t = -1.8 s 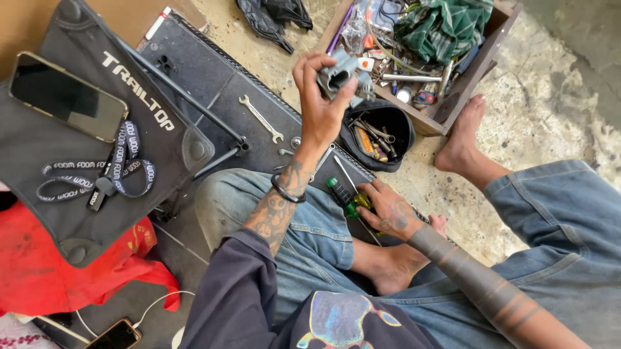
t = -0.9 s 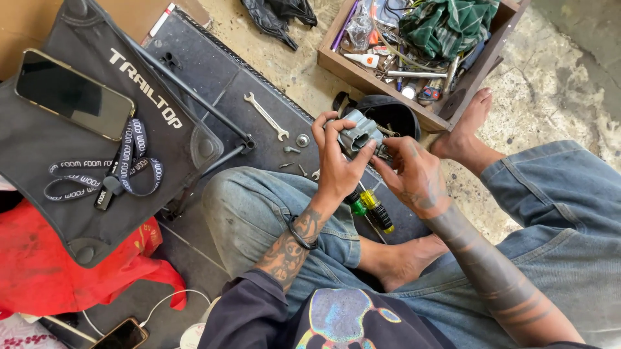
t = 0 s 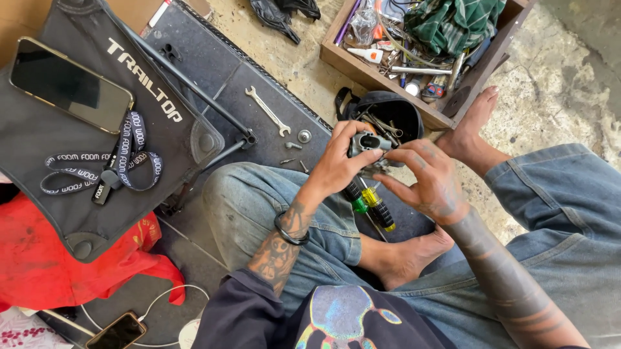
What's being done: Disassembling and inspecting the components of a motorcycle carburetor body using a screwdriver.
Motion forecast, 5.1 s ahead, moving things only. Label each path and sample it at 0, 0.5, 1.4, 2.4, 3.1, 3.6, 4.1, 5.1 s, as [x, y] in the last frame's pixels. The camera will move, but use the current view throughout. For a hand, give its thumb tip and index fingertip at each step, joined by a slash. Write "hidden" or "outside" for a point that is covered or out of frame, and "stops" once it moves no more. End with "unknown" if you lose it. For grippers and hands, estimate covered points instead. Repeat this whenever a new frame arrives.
grey metal carburetor body: [369, 151] [342, 162] [331, 161] [301, 155] [309, 151] [375, 97] [375, 107] [383, 129]
yellow and black screwdriver: [372, 199] [372, 199] hidden [365, 194] [394, 182] [568, 53] [511, 8] [480, 40]
left hand: [381, 156]/[372, 135] [343, 144]/[334, 127] [343, 163]/[343, 151] [294, 138]/[299, 138] [320, 144]/[321, 139] [386, 87]/[387, 82] [384, 98]/[385, 94] [398, 129]/[396, 119]
right hand: [378, 173]/[387, 152] [330, 184]/[346, 115] [316, 181]/[346, 117] [357, 199]/[365, 184] [394, 200]/[398, 170] [595, 105]/[613, 26] outside outside

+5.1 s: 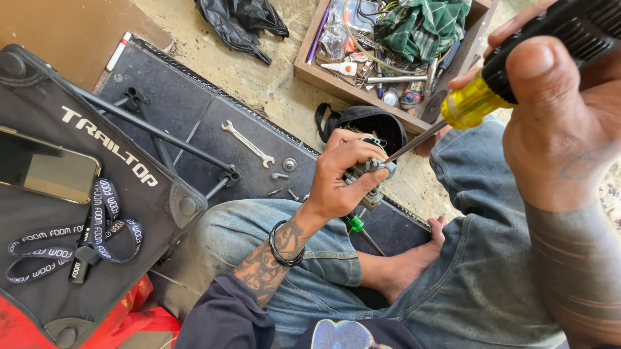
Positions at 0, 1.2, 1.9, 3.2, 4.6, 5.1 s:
yellow and black screwdriver: [473, 103] [451, 105] [446, 102] [449, 102] [459, 112] [453, 112]
right hand: [529, 53]/[511, 35] [469, 80]/[515, 11] [464, 92]/[534, 4] [485, 84]/outside [500, 105]/[529, 5] [505, 88]/[532, 12]

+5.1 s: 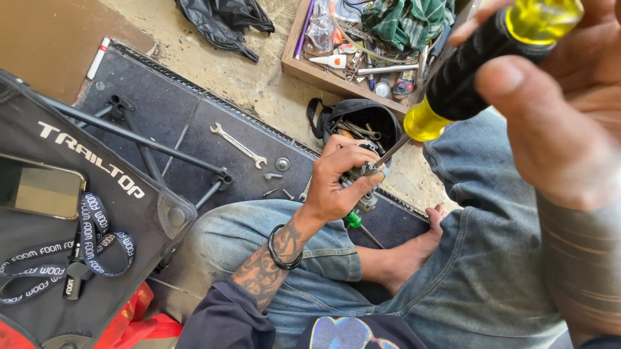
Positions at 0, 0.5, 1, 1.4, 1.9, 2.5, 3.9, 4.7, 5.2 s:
yellow and black screwdriver: [441, 105] [440, 114] [439, 99] [430, 93] [433, 98] [427, 94] [434, 93] [432, 100] [427, 109]
right hand: [495, 77]/outside [524, 84]/[489, 5] [499, 67]/outside [491, 52]/outside [457, 65]/[500, 1] [505, 26]/outside [486, 41]/outside [460, 75]/outside [472, 91]/outside

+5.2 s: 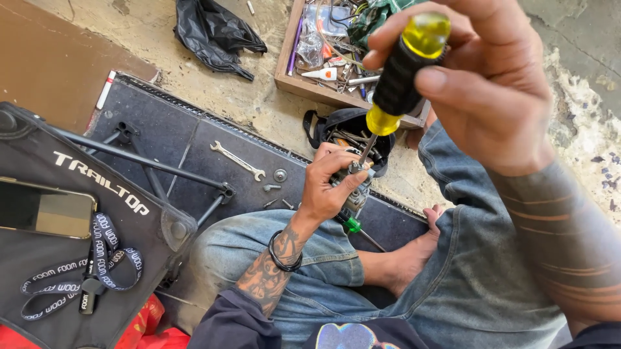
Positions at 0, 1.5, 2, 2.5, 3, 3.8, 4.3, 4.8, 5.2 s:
grey metal carburetor body: [353, 186] [352, 183] [357, 185] [358, 189] [359, 190] [361, 193] [351, 185] [336, 180] [334, 187]
yellow and black screwdriver: hidden hidden hidden hidden hidden [372, 117] [462, 114] [368, 215] [354, 217]
left hand: [367, 177]/[367, 164] [367, 177]/[366, 164] [370, 179]/[371, 168] [373, 183]/[373, 173] [372, 182]/[374, 174] [375, 186]/[376, 177] [346, 166]/[355, 166] [329, 164]/[345, 164] [324, 180]/[342, 172]
right hand: [428, 86]/outside [451, 66]/outside [479, 21]/[434, 3] [480, 14]/[421, 12] [484, 12]/[427, 3] [489, 7]/[427, 7] [568, 25]/[508, 34] [388, 164]/[380, 160] [361, 183]/[364, 175]

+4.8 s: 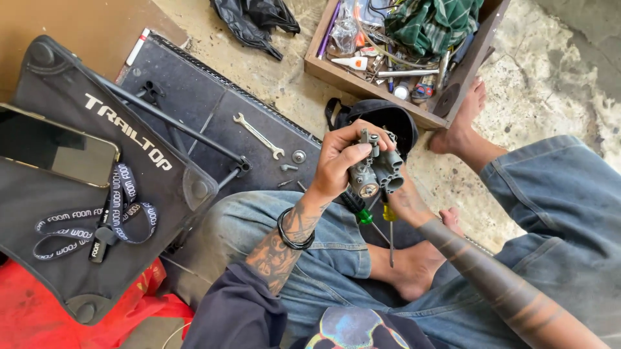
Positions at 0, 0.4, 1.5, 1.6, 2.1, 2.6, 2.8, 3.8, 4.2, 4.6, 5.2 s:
grey metal carburetor body: [375, 167] [374, 173] [329, 153] [334, 148] [354, 144] [344, 162] [344, 165] [341, 180] [330, 200] [326, 157] [315, 134]
yellow and black screwdriver: [390, 211] [379, 210] [328, 203] stops
small grey metal carburetor fitting: hidden hidden hidden hidden hidden hidden hidden [458, 120] [251, 154] [261, 159] [261, 159]
left hand: [372, 150]/[386, 153] [367, 163]/[383, 160] [310, 139]/[330, 133] [321, 143]/[338, 134] [299, 116]/[326, 81] [321, 122]/[358, 114] [333, 132]/[348, 127] [335, 155]/[346, 148] [330, 167]/[353, 161] [294, 135]/[319, 107] [283, 116]/[309, 101]
right hand: [410, 167]/[404, 162] [379, 183]/[383, 175] [378, 166]/[359, 131] [380, 171]/[354, 114] [368, 190]/[360, 121] [357, 205]/[350, 129] [356, 204]/[348, 141] [432, 129]/[441, 125] [250, 161]/[252, 151] [373, 174]/[373, 157] [390, 227]/[384, 210]

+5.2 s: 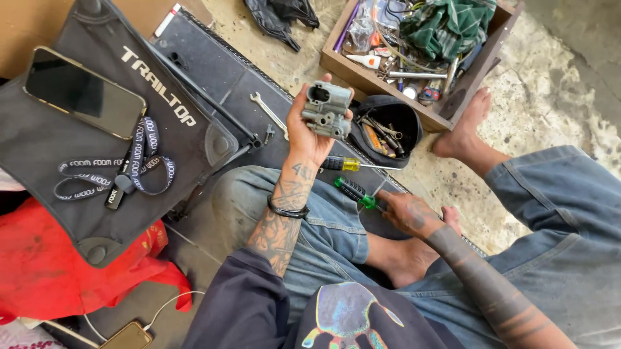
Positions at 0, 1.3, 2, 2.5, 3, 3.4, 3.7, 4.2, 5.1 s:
grey metal carburetor body: [327, 110] [328, 113] [312, 103] [302, 102] [314, 103] [334, 102] [345, 102] [359, 113] [358, 116]
yellow and black screwdriver: [349, 165] [362, 169] [383, 142] [403, 140] [405, 128] stops
green and black screwdriver: [367, 200] [371, 202] [371, 202] [371, 202] [360, 193] [359, 199] [427, 173] [515, 180] [489, 172]
left hand: [301, 89]/[326, 79] [299, 91]/[355, 78] [288, 91]/[336, 68] [277, 90]/[325, 65] [288, 90]/[330, 68] [308, 93]/[343, 69] [328, 106]/[349, 68] [349, 119]/[362, 75] [349, 122]/[364, 78]
right hand: [386, 216]/[381, 199] [380, 176]/[377, 171] [387, 172]/[384, 169] [419, 157]/[414, 155] [354, 210]/[373, 190] [352, 209]/[366, 194] [424, 177]/[420, 165] [562, 203]/[568, 166] [531, 193]/[540, 162]

